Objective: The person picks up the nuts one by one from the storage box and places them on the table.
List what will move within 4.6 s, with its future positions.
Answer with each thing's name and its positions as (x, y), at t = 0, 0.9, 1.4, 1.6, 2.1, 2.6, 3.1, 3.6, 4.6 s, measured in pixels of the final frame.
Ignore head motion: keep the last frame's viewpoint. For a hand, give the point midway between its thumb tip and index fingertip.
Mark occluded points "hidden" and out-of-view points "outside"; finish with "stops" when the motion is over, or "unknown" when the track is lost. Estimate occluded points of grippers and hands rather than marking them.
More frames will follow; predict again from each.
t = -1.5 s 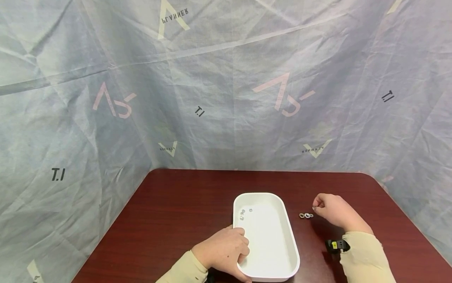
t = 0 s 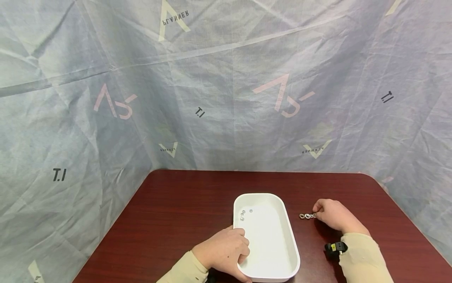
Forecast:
right hand: (317, 214) (298, 208) (281, 209) (273, 209) (256, 210) (253, 212) (256, 215) stops

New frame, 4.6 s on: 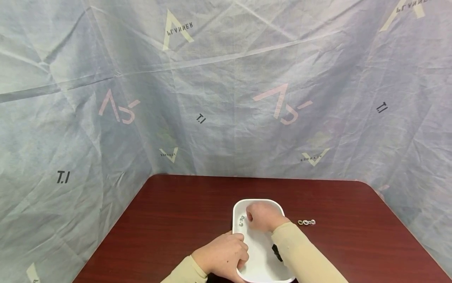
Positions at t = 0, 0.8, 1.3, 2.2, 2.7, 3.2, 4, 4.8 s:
small silver nut: hidden hidden hidden (300, 219) (302, 226) (300, 228) stops
right hand: (254, 221) (259, 213) (273, 211) (303, 219) (306, 226) (305, 228) (304, 227) (294, 219)

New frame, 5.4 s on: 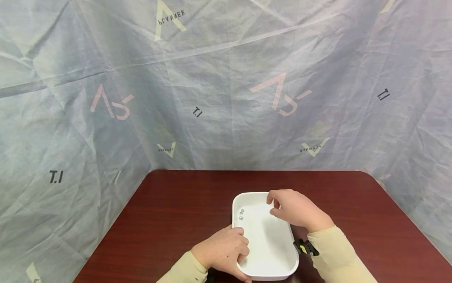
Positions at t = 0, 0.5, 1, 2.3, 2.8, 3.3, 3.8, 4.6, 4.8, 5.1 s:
small silver nut: (241, 218) (241, 218) (241, 218) (241, 219) (244, 219) (247, 213) (259, 208) (286, 208) (292, 208) (301, 211)
right hand: (271, 209) (255, 216) (248, 219) (246, 224) (248, 221) (252, 213) (263, 208) (288, 207) (295, 209) (305, 213)

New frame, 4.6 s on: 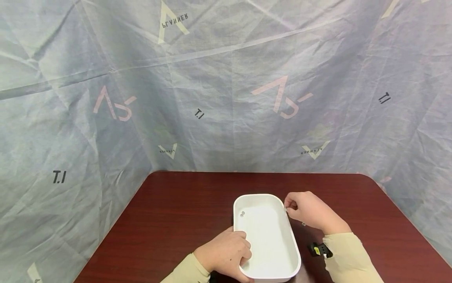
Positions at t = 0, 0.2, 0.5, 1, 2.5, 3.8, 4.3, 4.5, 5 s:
small silver nut: (287, 210) (293, 210) (302, 214) (307, 221) (308, 223) hidden hidden hidden (309, 223)
right hand: (289, 209) (296, 211) (306, 215) (312, 223) (310, 220) (280, 214) (263, 213) (258, 214) (251, 215)

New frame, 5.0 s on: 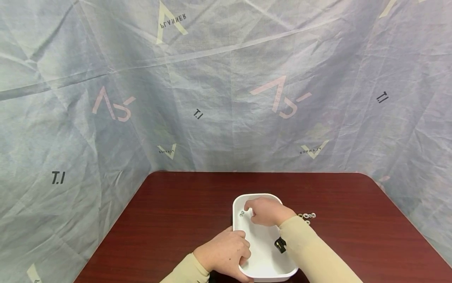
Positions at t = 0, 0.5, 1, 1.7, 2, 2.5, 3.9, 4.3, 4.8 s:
small silver nut: (243, 212) (243, 212) (244, 213) (249, 216) (250, 217) (250, 217) hidden hidden (294, 210)
right hand: (251, 215) (247, 216) (246, 216) (251, 218) (253, 219) (253, 219) (263, 209) (280, 210) (297, 211)

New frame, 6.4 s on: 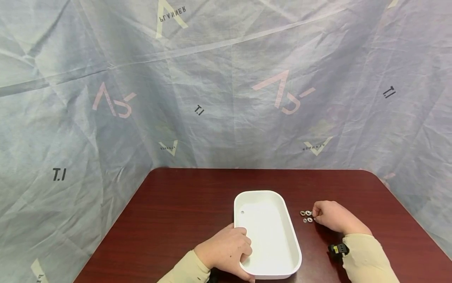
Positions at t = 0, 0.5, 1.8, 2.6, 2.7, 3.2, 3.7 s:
right hand: (318, 218) (317, 219) (295, 212) (264, 210) (258, 210) (250, 212) (246, 217)

